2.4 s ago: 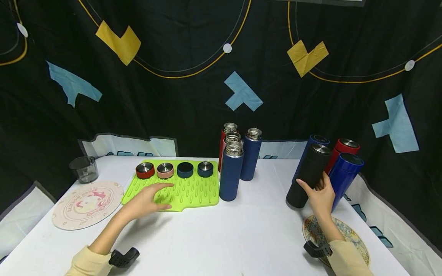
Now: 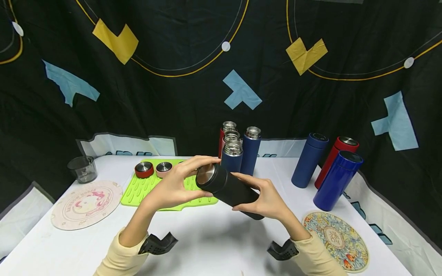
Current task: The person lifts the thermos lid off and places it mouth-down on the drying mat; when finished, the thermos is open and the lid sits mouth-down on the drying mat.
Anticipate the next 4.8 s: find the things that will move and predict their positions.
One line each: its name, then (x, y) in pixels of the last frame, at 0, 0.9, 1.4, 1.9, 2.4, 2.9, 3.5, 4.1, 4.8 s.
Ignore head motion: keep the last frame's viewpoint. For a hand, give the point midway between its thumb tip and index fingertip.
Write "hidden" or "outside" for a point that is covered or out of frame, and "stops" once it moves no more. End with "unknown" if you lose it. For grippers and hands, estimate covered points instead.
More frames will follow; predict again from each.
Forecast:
black thermos body: (240, 197) (242, 188) (245, 195) (243, 190) (241, 187) (246, 193) (244, 188) stops
left hand: (210, 178) (211, 172) (214, 185) (213, 183) (212, 175) (215, 186) (213, 179) (214, 187) (213, 185)

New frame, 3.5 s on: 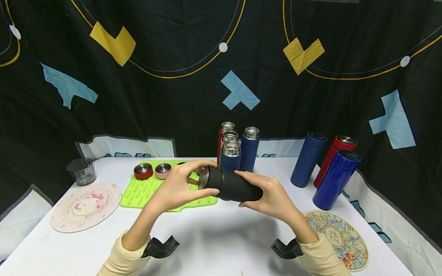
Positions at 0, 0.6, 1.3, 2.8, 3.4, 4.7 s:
black lid with steel top: (210, 179) (211, 185) (212, 184) (210, 183) (210, 178) (206, 170)
left hand: (212, 179) (213, 187) (211, 185) (213, 184) (211, 177) (203, 170)
right hand: (232, 189) (233, 192) (234, 190) (233, 191) (234, 187) (239, 182)

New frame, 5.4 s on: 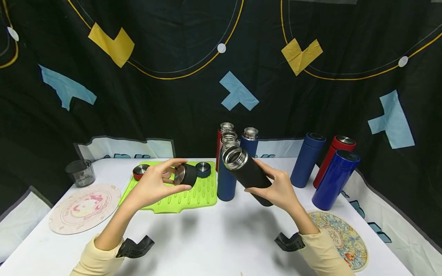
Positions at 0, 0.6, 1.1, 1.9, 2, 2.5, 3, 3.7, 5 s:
black thermos body: (249, 175) (259, 165) (256, 165) (248, 167) stops
black lid with steel top: (185, 175) (157, 177) (142, 181) (138, 185) stops
left hand: (184, 175) (156, 176) (143, 179) (138, 183) (139, 183) (139, 184) (138, 186) (153, 205) unknown
right hand: (244, 174) (254, 162) (252, 161) (244, 162) (244, 162) (245, 163) (257, 167) (297, 179) (334, 175)

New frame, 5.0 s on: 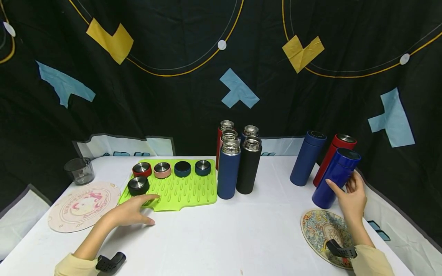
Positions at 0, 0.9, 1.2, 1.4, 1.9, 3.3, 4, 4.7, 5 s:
glossy royal blue thermos body: (334, 182) (332, 181) (328, 179) (322, 181) (296, 188) (233, 195) (237, 191) (235, 188) (235, 186)
glossy royal blue lid with dark top: (348, 158) (345, 157) (340, 154) (333, 155) (302, 160) (211, 176) (210, 183) (210, 178) (209, 174)
right hand: (334, 173) (330, 171) (326, 171) (320, 173) (293, 180) (220, 188) (223, 189) (223, 187) (224, 185)

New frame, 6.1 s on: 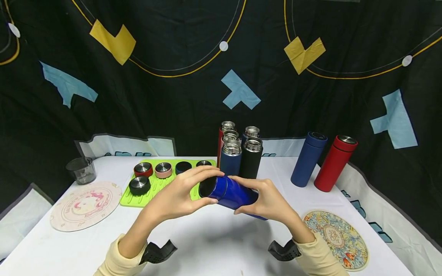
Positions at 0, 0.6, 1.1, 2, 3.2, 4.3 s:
left hand: (215, 189) (213, 180) (215, 193) (212, 186) stops

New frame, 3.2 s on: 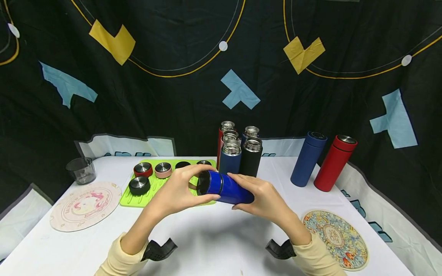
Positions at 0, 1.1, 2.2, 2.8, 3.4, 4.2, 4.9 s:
glossy royal blue thermos body: (238, 190) (240, 190) (240, 190) (247, 184) (264, 178) (280, 155) (272, 152)
glossy royal blue lid with dark top: (209, 183) (212, 183) (211, 180) (198, 174) (176, 177) (161, 183) (162, 183)
left hand: (212, 183) (210, 183) (208, 178) (197, 174) (175, 175) (161, 181) (163, 181)
right hand: (226, 192) (229, 192) (230, 190) (239, 180) (259, 172) (278, 148) (270, 145)

